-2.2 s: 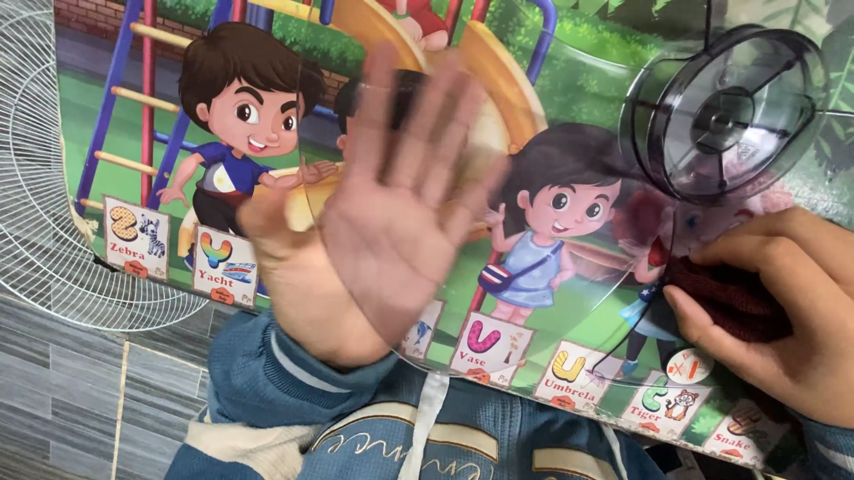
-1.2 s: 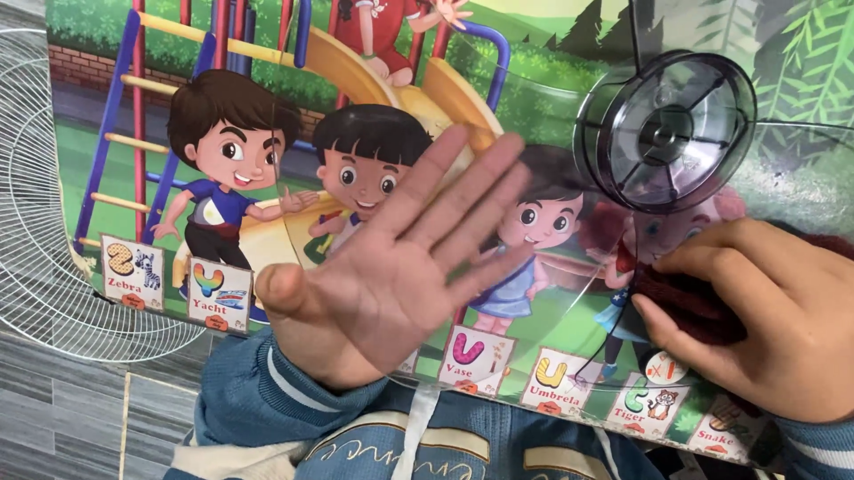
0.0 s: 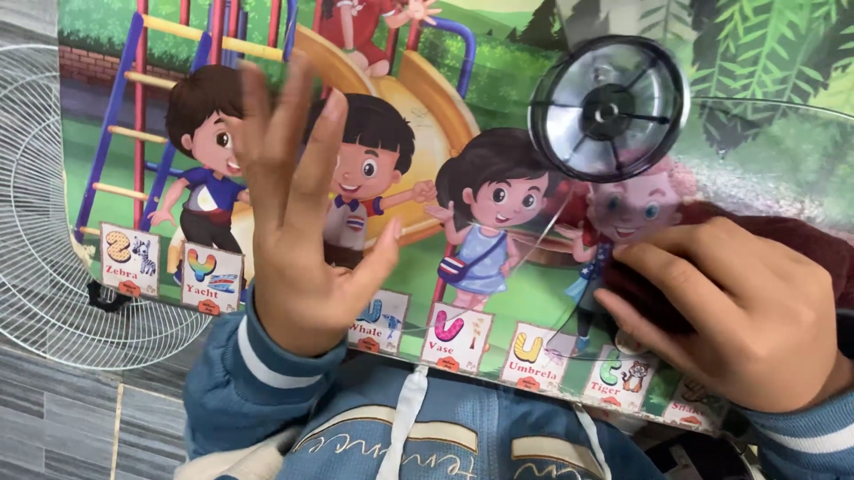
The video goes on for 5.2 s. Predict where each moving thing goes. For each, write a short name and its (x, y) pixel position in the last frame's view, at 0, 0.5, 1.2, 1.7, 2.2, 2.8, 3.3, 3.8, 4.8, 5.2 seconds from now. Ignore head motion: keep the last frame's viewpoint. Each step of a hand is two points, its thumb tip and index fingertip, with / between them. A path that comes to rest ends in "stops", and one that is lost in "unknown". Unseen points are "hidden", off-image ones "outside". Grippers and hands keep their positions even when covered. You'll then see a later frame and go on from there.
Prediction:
transparent fan blade with black hub: (607, 113) (600, 103) (611, 118) (618, 117) (636, 108) (646, 94) (637, 97) (644, 102) stops
dark maroon cloth: (727, 260) (773, 263) (735, 267) (727, 263) (842, 290) outside outside outside (823, 327) (829, 295)
left hand: (399, 219)/(347, 108) (390, 212)/(395, 132) (448, 352)/(486, 197) (454, 336)/(489, 194) (554, 195)/(612, 157) (585, 175)/(632, 168) (586, 179)/(635, 168) (594, 179)/(633, 172) stops
right hand: (615, 285)/(633, 251) (630, 313)/(608, 229) (631, 315)/(609, 231) (621, 298)/(611, 227) (617, 285)/(605, 235) (740, 129)/(823, 58) (723, 113)/(767, 38) (639, 232)/(649, 186) (724, 196)/(722, 154) (784, 89)/outside

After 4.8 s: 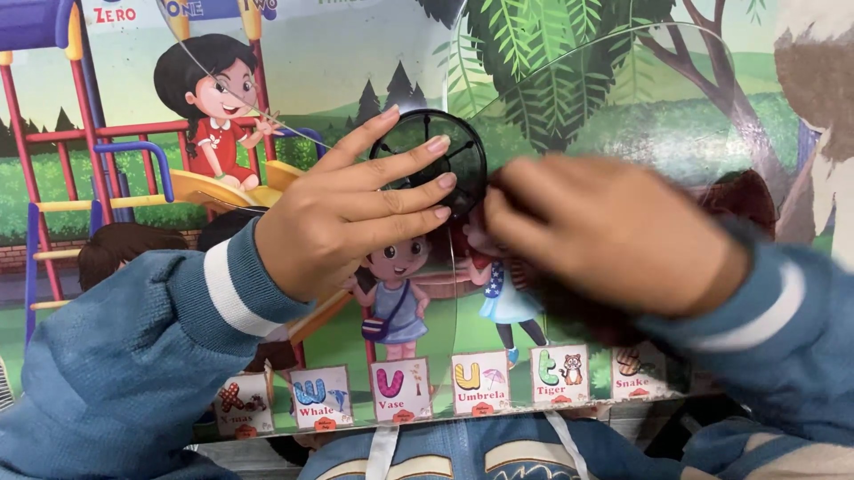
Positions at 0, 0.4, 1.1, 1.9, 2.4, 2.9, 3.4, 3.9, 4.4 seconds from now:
dark maroon cloth: (627, 280) (610, 255) (612, 245) (700, 218) (637, 192) (562, 160) (605, 182) (631, 189) (611, 186)
left hand: (413, 230)/(444, 222) (416, 230)/(446, 218) (417, 227)/(446, 214) stops
right hand: (523, 208)/(498, 182) (513, 128)/(488, 68) (509, 117)/(476, 81) (701, 118)/(712, 111) unknown

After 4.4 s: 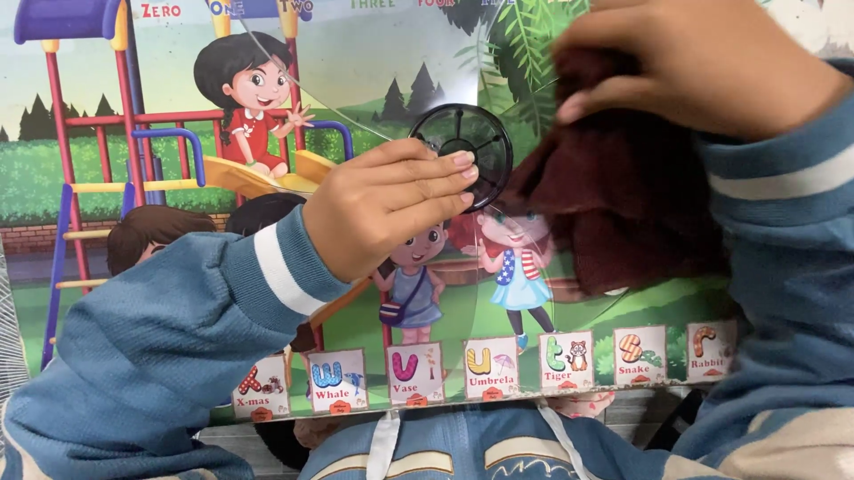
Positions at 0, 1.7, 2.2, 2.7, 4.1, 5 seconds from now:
transparent fan blade with black hub: (458, 157) (464, 157) (458, 136) (461, 145) (460, 166) (466, 171)
dark maroon cloth: (621, 187) hidden hidden (610, 160) (530, 216) (556, 203)
left hand: (450, 215)/(466, 199) (491, 194)/(517, 164) (511, 163)/(518, 117) (514, 185)/(526, 126) (502, 216)/(469, 208) (496, 215)/(442, 212)

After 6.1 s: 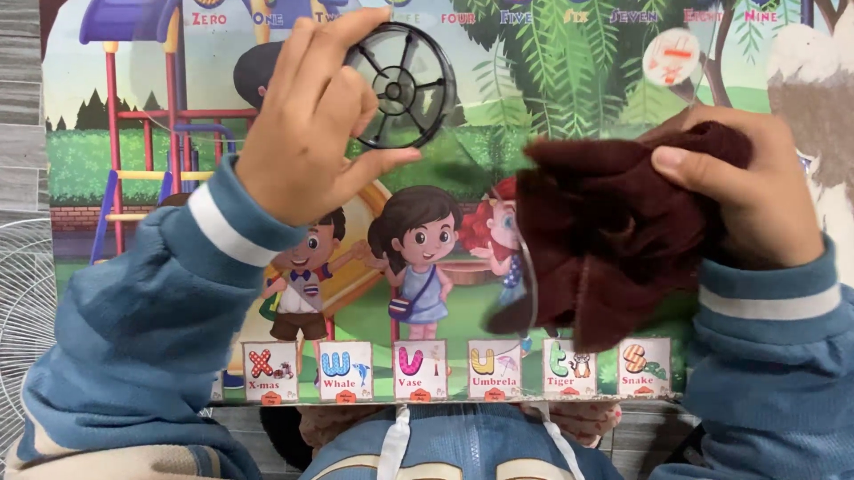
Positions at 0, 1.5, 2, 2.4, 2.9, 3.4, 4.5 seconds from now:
transparent fan blade with black hub: (394, 88) (422, 228) (441, 238) (435, 201) (435, 202) (435, 205) (445, 205)
dark maroon cloth: (621, 233) (678, 219) (711, 178) (689, 176) (646, 174) (607, 179) (617, 183)
left hand: (420, 152)/(359, 125) (384, 281)/(373, 261) (411, 298)/(396, 262) (405, 246)/(402, 216) (420, 254)/(422, 214) (412, 247)/(402, 220) (419, 250)/(422, 210)
right hand: (671, 163)/(661, 153) (726, 162)/(709, 127) (790, 122)/(790, 62) unknown

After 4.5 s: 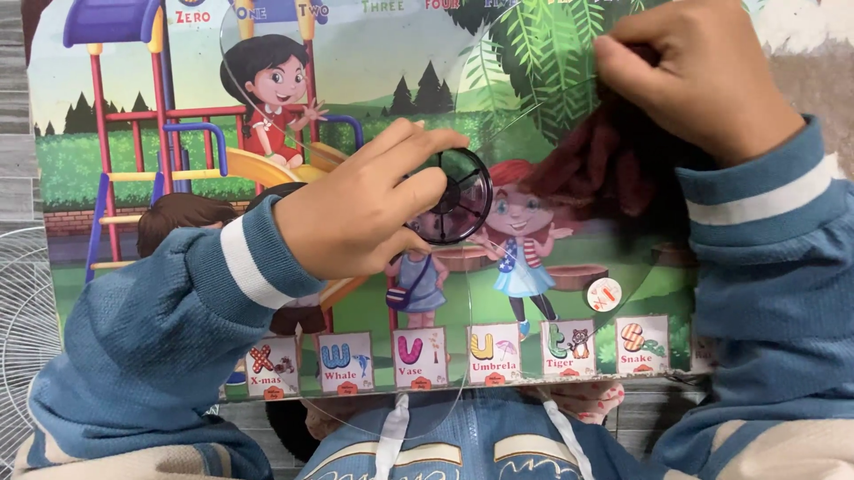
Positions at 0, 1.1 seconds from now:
dark maroon cloth: (621, 167) (587, 152)
right hand: (604, 48)/(622, 67) (539, 151)/(561, 67)

